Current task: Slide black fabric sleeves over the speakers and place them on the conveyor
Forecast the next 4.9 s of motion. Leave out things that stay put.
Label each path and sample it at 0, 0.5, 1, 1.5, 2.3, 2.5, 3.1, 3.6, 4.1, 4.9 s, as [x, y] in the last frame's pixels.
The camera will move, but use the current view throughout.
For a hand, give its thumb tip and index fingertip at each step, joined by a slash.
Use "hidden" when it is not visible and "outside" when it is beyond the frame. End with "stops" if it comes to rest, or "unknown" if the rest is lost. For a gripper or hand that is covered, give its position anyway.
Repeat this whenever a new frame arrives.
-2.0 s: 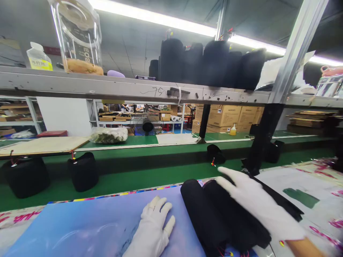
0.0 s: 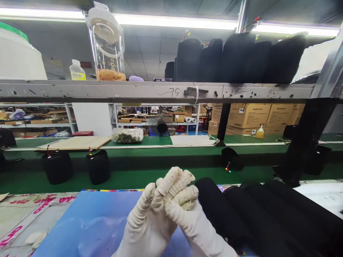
black fabric-covered speaker with wires: [220, 211] [220, 211] [220, 211] [220, 211] [220, 211] [220, 211] [220, 211] [216, 215] [183, 220] [175, 223]
left hand: [152, 185]/[174, 171] [165, 190]/[167, 177] [159, 195]/[148, 154] [181, 195]/[157, 164] [148, 170]/[152, 160] [148, 180]/[159, 164] [155, 184]/[173, 170] [133, 157]/[141, 152] unknown
right hand: [158, 186]/[154, 185] [184, 176]/[151, 191] [201, 173]/[165, 170] [201, 176]/[167, 166] [200, 168]/[191, 154] [167, 180]/[163, 173] [168, 182]/[152, 184] [195, 194]/[207, 187] [179, 211]/[185, 173] [177, 223]/[173, 204]

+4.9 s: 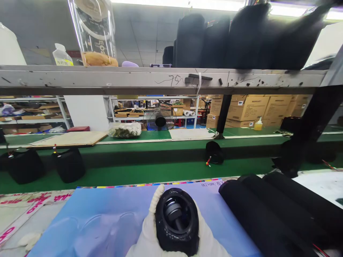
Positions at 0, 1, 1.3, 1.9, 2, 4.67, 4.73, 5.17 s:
black fabric-covered speaker with wires: [177, 223] [177, 223] [184, 240] [186, 237] [188, 239] [171, 248] [171, 250] [169, 246]
left hand: [161, 189]/[172, 197] [180, 240]/[166, 186] [170, 206]/[175, 200] [169, 217]/[172, 194] [167, 211]/[171, 194] [164, 215]/[167, 204] [164, 219]/[169, 214] [156, 227]/[180, 230]
right hand: [179, 221]/[174, 200] outside/[176, 187] [190, 202]/[172, 203] [196, 201]/[179, 196] [194, 202]/[179, 198] unknown

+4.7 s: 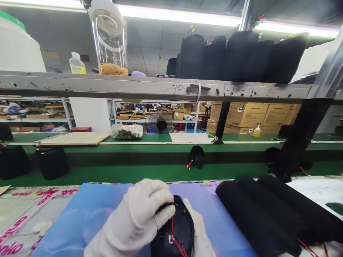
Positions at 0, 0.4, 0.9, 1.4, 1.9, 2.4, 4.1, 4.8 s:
black fabric-covered speaker with wires: [173, 228] [171, 232] [167, 225] [163, 227] [167, 226] [164, 222] [167, 228] [165, 230]
left hand: [167, 209]/[171, 204] [159, 215]/[180, 218] [149, 208]/[156, 183] [155, 214]/[157, 224] [157, 213]/[161, 217] [156, 202]/[159, 208] [154, 215]/[163, 200] [125, 238]/[137, 233]

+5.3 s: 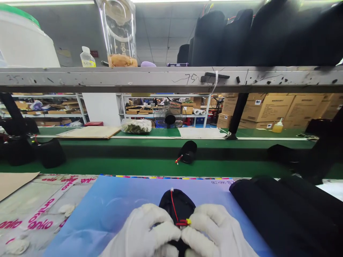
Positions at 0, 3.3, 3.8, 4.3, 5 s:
black fabric-covered speaker with wires: [177, 218] outside outside outside outside
black fabric-covered speaker with wires: [266, 216] [266, 216] [266, 216] [246, 218] [199, 206]

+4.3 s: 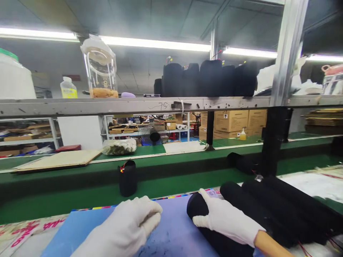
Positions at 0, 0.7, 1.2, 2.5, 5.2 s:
black fabric-covered speaker with wires: [217, 225] [171, 226] [171, 226] [172, 228] [176, 219]
left hand: [157, 214]/[157, 228] [156, 212]/[164, 197] [166, 229]/[155, 200] [162, 221]/[166, 202] [174, 239]/[161, 199]
right hand: [196, 222]/[202, 189] [170, 250]/[163, 223] outside/[168, 206] [186, 210]/[176, 209] [184, 251]/[184, 193]

